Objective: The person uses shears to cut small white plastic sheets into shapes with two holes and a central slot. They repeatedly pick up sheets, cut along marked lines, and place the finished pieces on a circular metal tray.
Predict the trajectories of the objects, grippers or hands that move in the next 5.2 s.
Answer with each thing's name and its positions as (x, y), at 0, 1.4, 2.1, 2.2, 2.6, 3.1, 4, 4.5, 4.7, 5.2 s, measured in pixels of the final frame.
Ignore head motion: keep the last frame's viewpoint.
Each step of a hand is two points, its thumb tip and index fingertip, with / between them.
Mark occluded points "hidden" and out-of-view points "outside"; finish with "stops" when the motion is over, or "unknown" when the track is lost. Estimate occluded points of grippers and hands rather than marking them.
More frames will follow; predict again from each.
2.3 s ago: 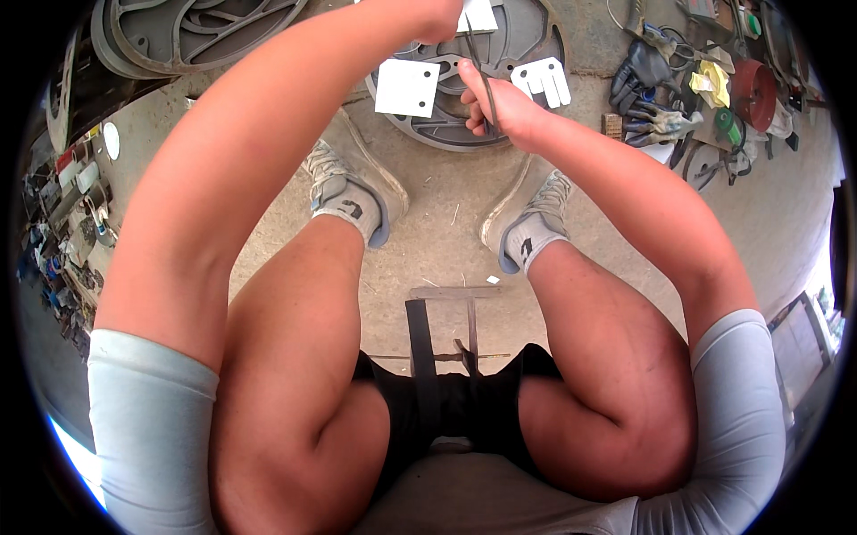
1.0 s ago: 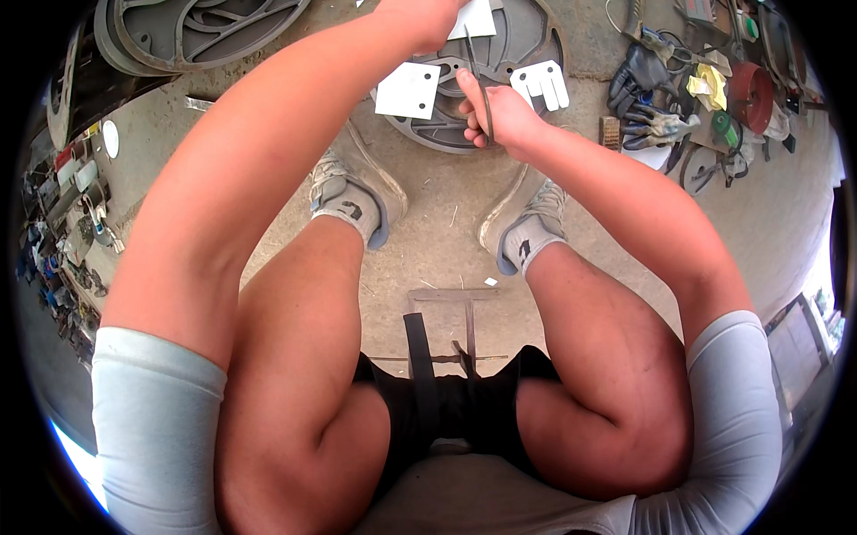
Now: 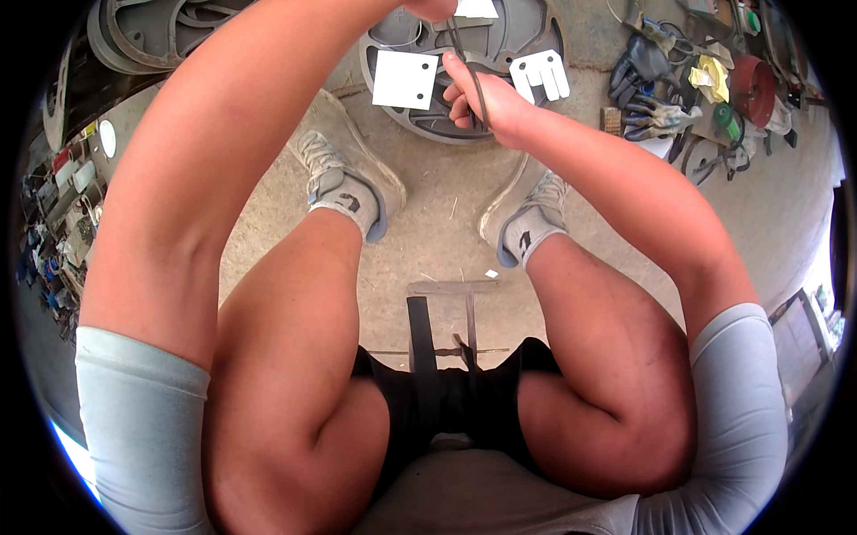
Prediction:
dark metal shears: (466, 66) (462, 68) (633, 227) (681, 454) outside outside outside outside outside outside
white plastic sheet with two holes: (474, 7) (469, 10) outside hidden hidden hidden hidden hidden hidden hidden
left hand: (434, 13)/outside (429, 11)/outside (408, 20)/outside unknown
right hand: (448, 54)/(447, 102) (444, 61)/(450, 110) (597, 277)/(578, 257) (606, 506)/(606, 422) outside outside outside outside outside outside

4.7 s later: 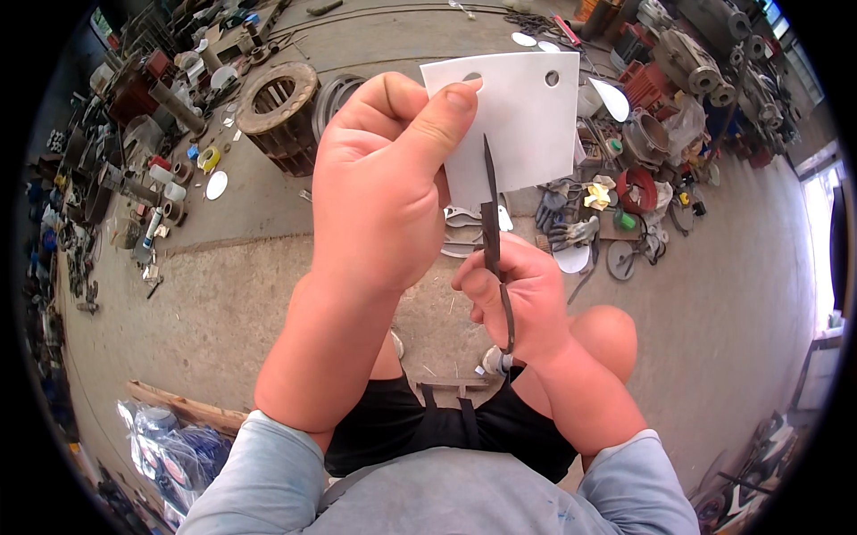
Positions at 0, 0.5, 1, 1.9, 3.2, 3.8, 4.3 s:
white plastic sheet with two holes: (503, 124) (504, 129) (509, 135) (476, 113) (475, 122) (478, 124) (490, 133)
left hand: (460, 85)/(432, 122) (460, 88)/(432, 121) (462, 91)/(439, 125) (402, 83)/(414, 104) (412, 89)/(410, 117) (431, 86)/(412, 113) (428, 103)/(418, 130)
right hand: (449, 277)/(465, 281) (452, 272)/(468, 278) (450, 271)/(468, 276) (450, 286)/(481, 302) (447, 283)/(468, 304) (448, 271)/(458, 294) (453, 271)/(458, 283)

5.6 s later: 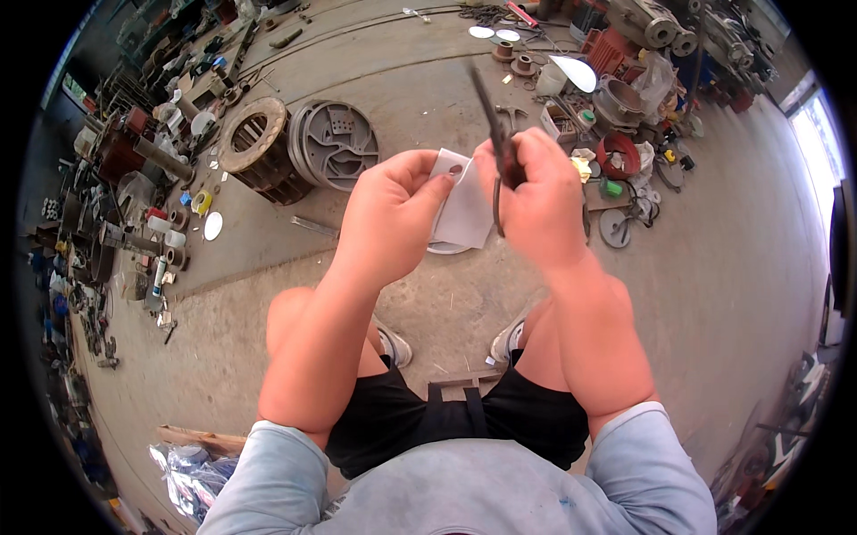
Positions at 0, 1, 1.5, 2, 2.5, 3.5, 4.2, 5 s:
dark metal shears: (503, 154) (525, 148) (518, 225) (478, 220) (480, 225) (444, 254) (444, 244) (446, 233)
white plastic sheet with two holes: (462, 201) (481, 199) (432, 187) (425, 200) (428, 206) (391, 144) (369, 151) (368, 151)
left hand: (448, 178)/(457, 167) (480, 203)/(475, 191) (429, 185)/(425, 169) (421, 199)/(417, 177) (426, 205)/(421, 180) (359, 131)/(376, 124) (339, 129)/(347, 124) (334, 134)/(343, 125)
right hand: (477, 166)/(501, 162) (511, 156)/(530, 160) (496, 240)/(530, 236) (468, 243)/(506, 236) (472, 245)/(509, 242) (418, 276)/(438, 301) (412, 275)/(443, 286) (417, 259)/(441, 273)

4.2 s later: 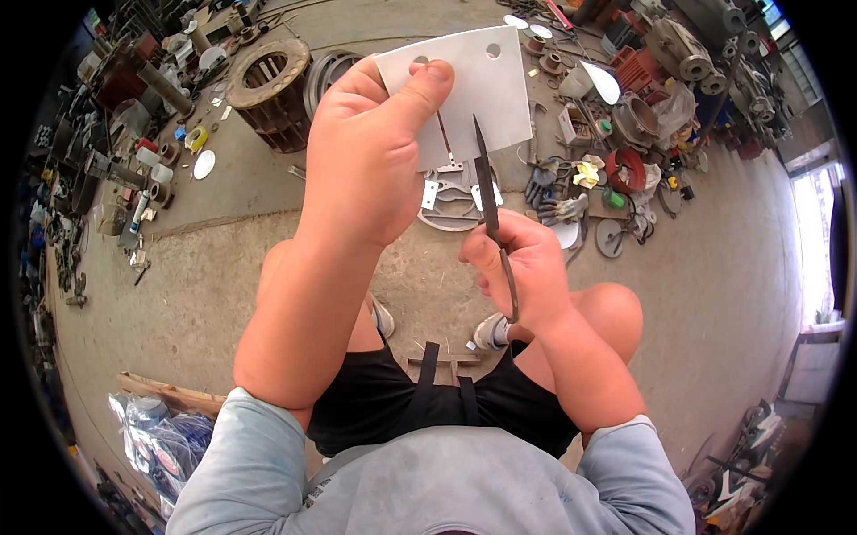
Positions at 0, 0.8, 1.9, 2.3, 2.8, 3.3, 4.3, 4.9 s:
dark metal shears: (490, 217) (493, 205) (487, 198) (496, 199) (486, 197) (484, 216) (476, 210) (474, 196)
white plastic sheet with two holes: (459, 98) (457, 97) (456, 104) (470, 98) (454, 86) (430, 73) (433, 78) (448, 85)
left hand: (437, 63)/(437, 63) (426, 67)/(432, 63) (434, 74)/(441, 71) (471, 102)/(464, 81) (448, 98)/(455, 79) (417, 82)/(437, 65) (427, 89)/(438, 68) (441, 102)/(449, 76)
right hand: (456, 242)/(475, 260) (458, 227)/(478, 247) (455, 222)/(474, 241) (461, 218)/(472, 231) (459, 231)/(471, 241) (461, 243)/(474, 258) (450, 241)/(469, 260) (452, 231)/(461, 246)

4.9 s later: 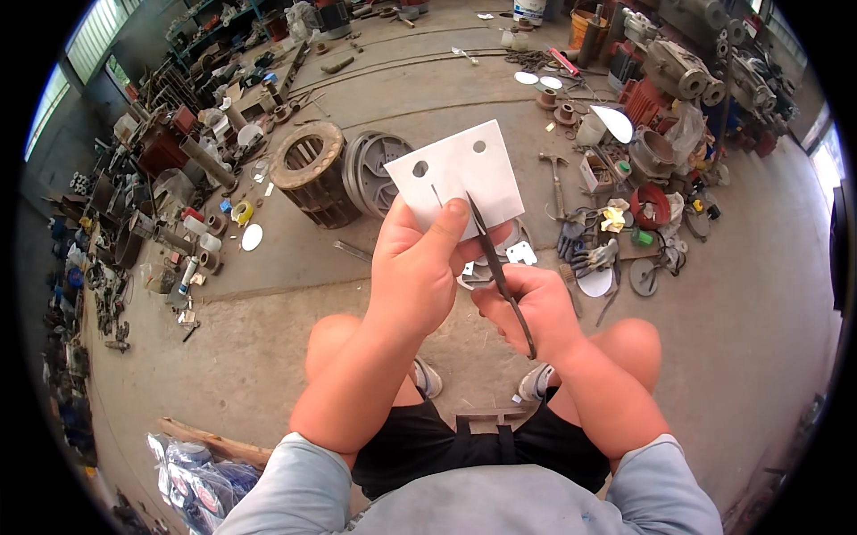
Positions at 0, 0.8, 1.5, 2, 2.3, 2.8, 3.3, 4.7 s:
dark metal shears: (494, 265) (499, 263) (547, 236) (532, 243) (639, 196) (523, 287) (520, 277) (521, 266)
white plastic sheet with two holes: (458, 182) (468, 193) (498, 226) (510, 249) (522, 255) (465, 180) (463, 181) (471, 189)
left hand: (453, 198)/(458, 172) (466, 206)/(470, 180) (505, 238)/(488, 214) (514, 267)/(507, 237) (524, 265)/(512, 243) (476, 188)/(461, 167) (479, 192)/(461, 169) (498, 219)/(469, 186)
right hand: (478, 296)/(487, 307) (479, 289)/(492, 308) (521, 248)/(533, 232) (540, 247)/(549, 235) (612, 197)/(614, 207) (505, 304)/(505, 320) (502, 292)/(501, 315) (497, 285)/(499, 294)

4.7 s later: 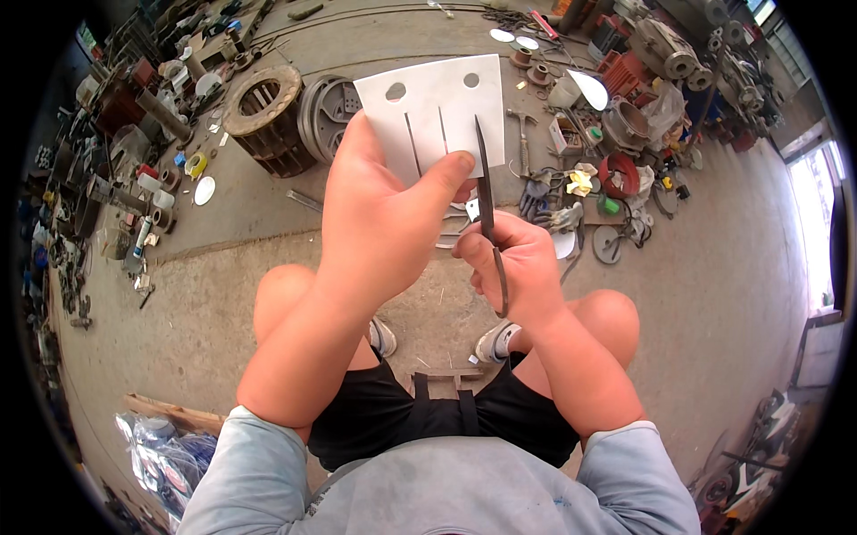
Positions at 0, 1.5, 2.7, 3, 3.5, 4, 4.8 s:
dark metal shears: (487, 217) (472, 230) (471, 227) (468, 224) (473, 223) (473, 221) (478, 216)
white plastic sheet with two holes: (435, 120) (390, 103) (398, 110) (398, 110) (413, 119) (416, 123) (423, 129)
left hand: (465, 156)/(433, 118) (413, 124)/(401, 95) (419, 129)/(402, 101) (419, 133)/(404, 103) (434, 142)/(415, 106) (439, 147)/(420, 111) (446, 154)/(429, 117)
right hand: (459, 236)/(461, 248) (446, 253)/(466, 275) (442, 251)/(462, 273) (440, 251)/(461, 277) (451, 244)/(448, 263) (446, 239)/(458, 264) (449, 236)/(457, 256)

